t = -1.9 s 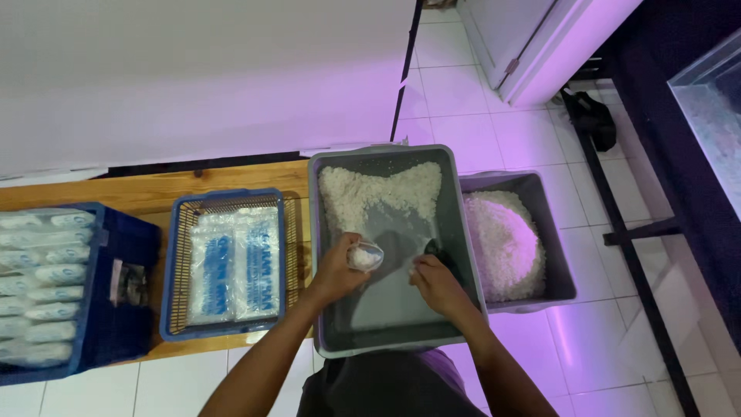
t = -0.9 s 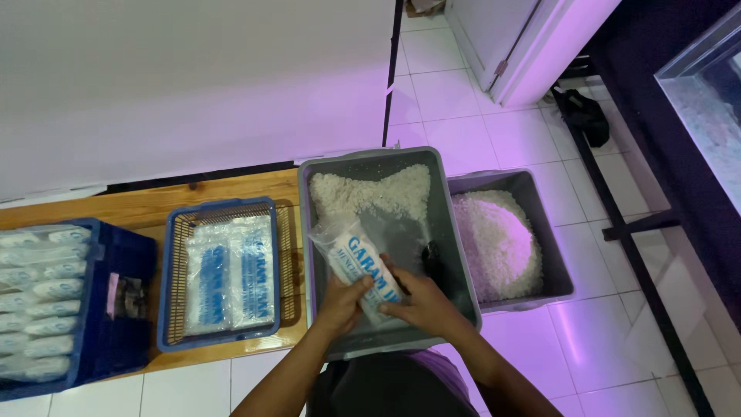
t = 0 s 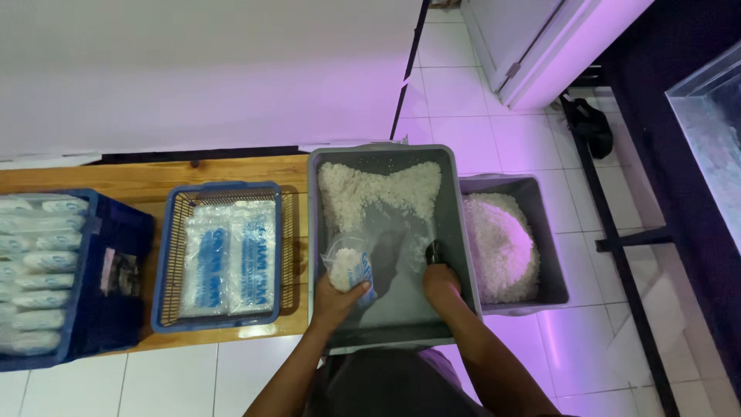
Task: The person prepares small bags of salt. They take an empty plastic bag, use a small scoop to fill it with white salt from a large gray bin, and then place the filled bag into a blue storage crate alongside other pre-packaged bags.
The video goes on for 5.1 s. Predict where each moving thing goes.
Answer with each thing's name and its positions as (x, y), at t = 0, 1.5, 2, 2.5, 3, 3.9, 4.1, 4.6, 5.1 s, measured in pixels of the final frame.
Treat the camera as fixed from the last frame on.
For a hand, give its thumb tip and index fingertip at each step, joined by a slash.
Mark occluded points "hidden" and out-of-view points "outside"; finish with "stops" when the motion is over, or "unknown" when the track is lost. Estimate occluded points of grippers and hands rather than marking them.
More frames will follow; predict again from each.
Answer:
clear plastic salt bag with blue print: (348, 269) (354, 269) (370, 269) (376, 270) (367, 266) (366, 248) (367, 250) (369, 255) (382, 260)
small black scoop: (434, 253) (412, 199) (413, 238) (386, 253) (411, 200) (398, 250) stops
left hand: (369, 288)/(353, 266) (372, 284)/(352, 266) (380, 279)/(365, 255) (381, 279)/(369, 255) (378, 277)/(359, 255) (372, 248)/(372, 243) (386, 274)/(376, 250) (388, 274)/(383, 256) (389, 282)/(383, 258)
right hand: (436, 274)/(440, 281) (430, 222)/(429, 219) (461, 234)/(458, 237) (429, 246)/(447, 253) (439, 219)/(440, 214) (373, 297)/(379, 294) (376, 296)/(380, 291) (369, 287)/(369, 284) (427, 242)/(411, 265)

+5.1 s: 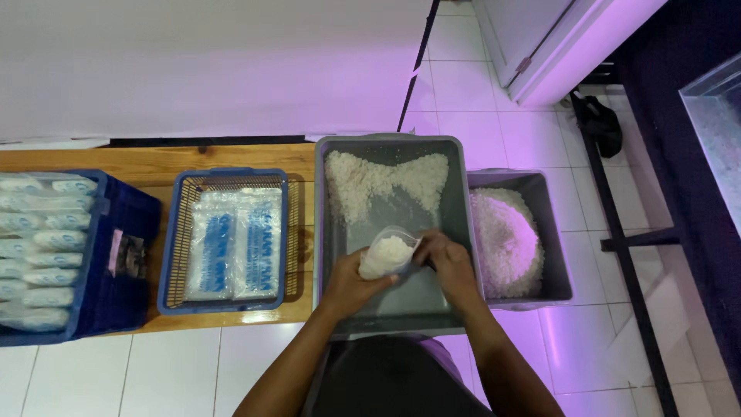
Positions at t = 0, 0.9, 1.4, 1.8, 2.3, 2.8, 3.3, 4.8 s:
clear plastic salt bag with blue print: (388, 255) (386, 271) (389, 268) (386, 271) (388, 276) (392, 277) (389, 281) (382, 277)
left hand: (394, 277)/(389, 253) (394, 289)/(392, 263) (393, 286)/(390, 265) (390, 288)/(387, 268) (394, 292)/(392, 272) (398, 295)/(395, 270) (398, 296)/(394, 271) (395, 290)/(391, 263)
right hand: (433, 238)/(416, 260) (408, 276)/(407, 269) (420, 251)/(412, 253) (414, 276)/(416, 233) (409, 263)/(412, 263) (419, 257)/(416, 265) (405, 266)/(408, 269) (390, 269)/(390, 267)

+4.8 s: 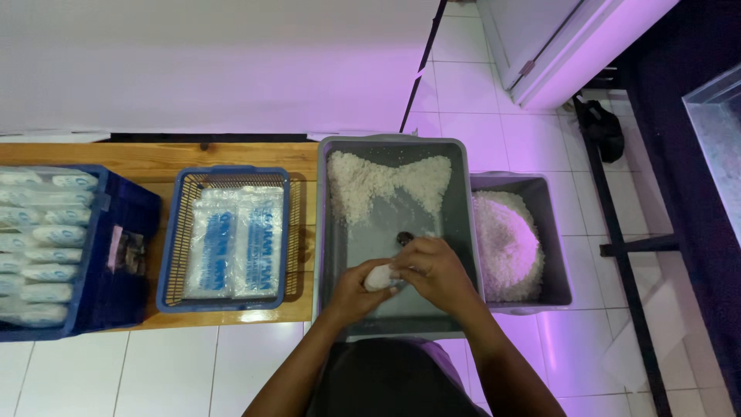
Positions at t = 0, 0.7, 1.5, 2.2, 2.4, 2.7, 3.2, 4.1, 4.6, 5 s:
left hand: (396, 291)/(393, 263) (393, 295)/(392, 269) (397, 296)/(393, 283) (396, 293)/(392, 269) (396, 294)/(391, 269) (393, 292)/(389, 265) (394, 295)/(390, 268) (391, 261)/(395, 270) (359, 255)/(382, 267) (357, 251)/(385, 259)
right hand: (392, 270)/(392, 268) (381, 269)/(381, 278) (376, 274)/(378, 280) (386, 268)/(393, 273) (387, 265)/(391, 272) (398, 263)/(402, 266) (411, 264)/(413, 263) (386, 294)/(387, 297) (386, 312)/(383, 305) (388, 306)/(384, 304)

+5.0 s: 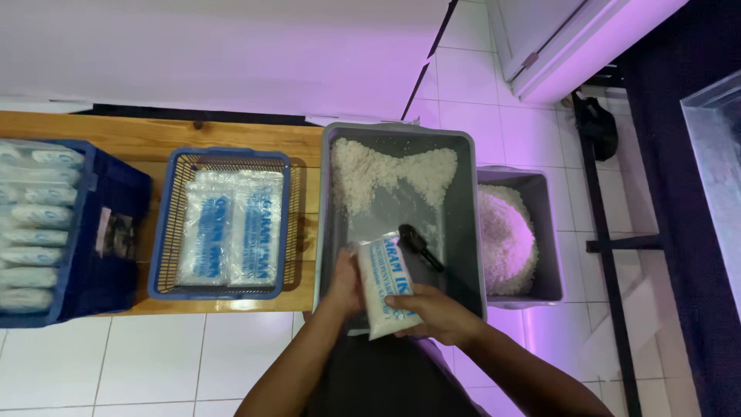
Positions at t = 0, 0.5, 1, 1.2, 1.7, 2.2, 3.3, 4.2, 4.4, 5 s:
clear plastic salt bag with blue print: (388, 285) (379, 284) (353, 291) (355, 285) (342, 279) (302, 269) (168, 274) (25, 273) (3, 276) outside
left hand: (356, 243)/(384, 251) (375, 262)/(385, 269) (350, 303)/(361, 295) (353, 300)/(362, 285) (344, 302)/(347, 280) (292, 287)/(305, 272) (161, 281)/(183, 273) outside/(34, 281) outside/(2, 293) outside
right hand: (388, 301)/(383, 297) (411, 238)/(396, 255) (371, 246)/(355, 253) (381, 235)/(361, 248) (349, 241)/(340, 250) (320, 220)/(302, 229) (191, 237)/(188, 233) (58, 234)/(51, 239) (33, 246)/(39, 245) outside

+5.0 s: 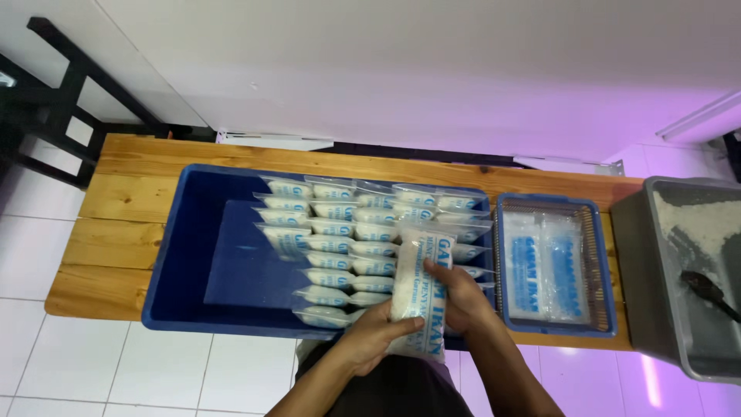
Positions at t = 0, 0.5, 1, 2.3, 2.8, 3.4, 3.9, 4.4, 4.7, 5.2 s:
clear plastic salt bag with blue print: (421, 290) (334, 284) (288, 264) stops
left hand: (423, 321)/(428, 304) (319, 321)/(334, 291) (294, 290)/(295, 268) (281, 258)/(300, 261) (285, 224)/(306, 244) (288, 233)/(308, 250) (276, 204)/(295, 214) (290, 218)/(300, 219) (292, 221)/(302, 218) (291, 203)/(300, 211)
right hand: (426, 264)/(412, 258) (339, 261)/(335, 254) (294, 237)/(288, 231) (282, 253)/(287, 254) (287, 252)/(290, 250) (286, 247)/(288, 243) (270, 281)/(279, 251) (286, 258)/(287, 259) (288, 260)/(290, 260) (292, 258)/(290, 250)

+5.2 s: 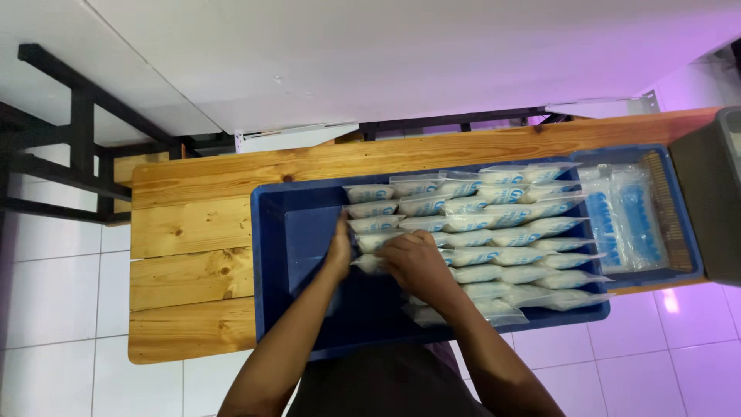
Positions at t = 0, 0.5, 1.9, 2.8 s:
left hand: (355, 203)/(356, 207) (365, 338)/(383, 266) (706, 327)/(677, 259) (740, 277)/(721, 246)
right hand: (381, 262)/(378, 255) (408, 263)/(401, 255) (586, 286)/(588, 280) (585, 238)/(588, 224)

